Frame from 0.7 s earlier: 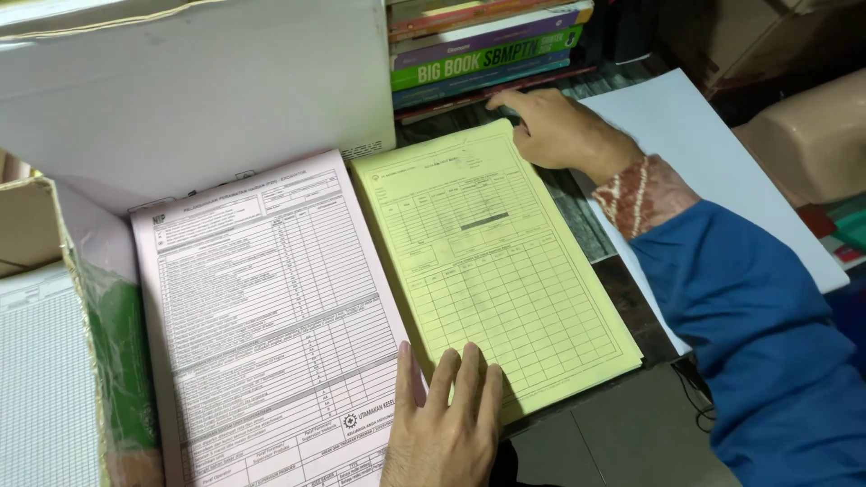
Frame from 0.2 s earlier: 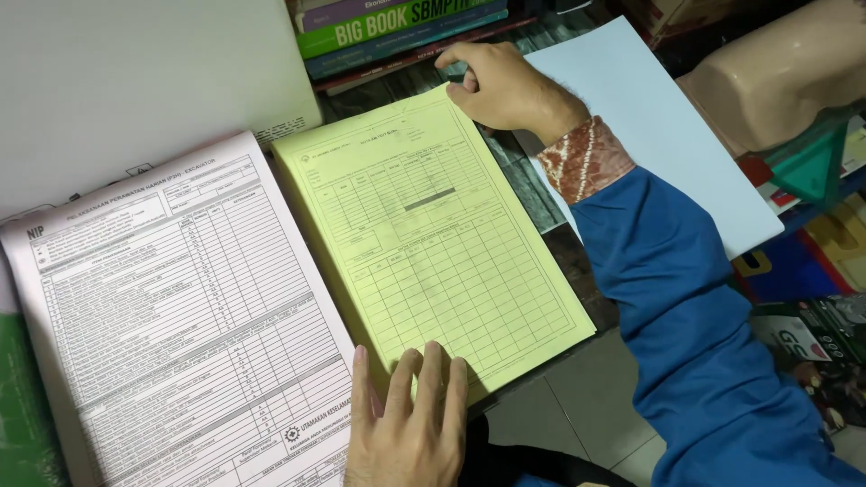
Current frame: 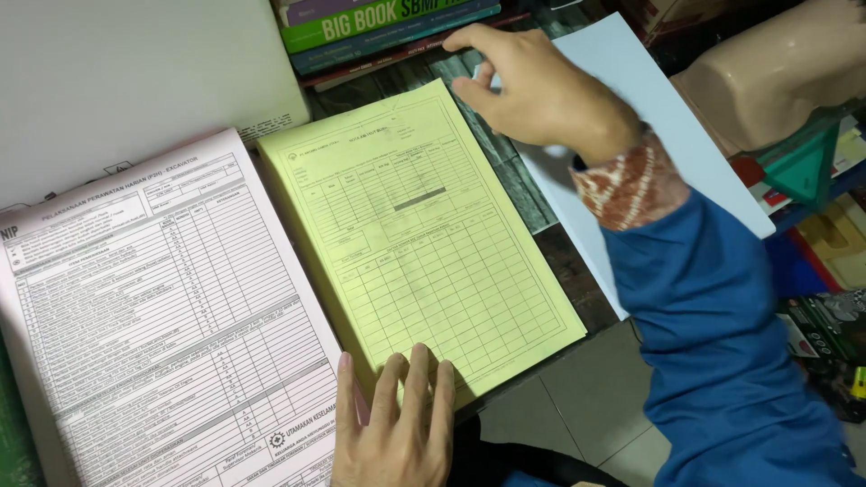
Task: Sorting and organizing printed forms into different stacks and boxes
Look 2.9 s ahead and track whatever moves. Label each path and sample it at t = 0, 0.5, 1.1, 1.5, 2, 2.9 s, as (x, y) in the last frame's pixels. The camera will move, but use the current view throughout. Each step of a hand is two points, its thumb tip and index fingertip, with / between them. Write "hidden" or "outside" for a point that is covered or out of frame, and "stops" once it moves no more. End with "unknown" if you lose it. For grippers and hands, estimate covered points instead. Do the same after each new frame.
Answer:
left hand: (445, 390)/(444, 364) (450, 388)/(445, 360) (448, 390)/(444, 360) (448, 389)/(443, 361) (440, 387)/(438, 367) (442, 372)/(434, 373)
right hand: (457, 78)/(447, 45) (626, 242)/(568, 217) (616, 249)/(553, 232) (610, 227)/(547, 210) (489, 69)/(465, 68) (461, 90)/(441, 80)

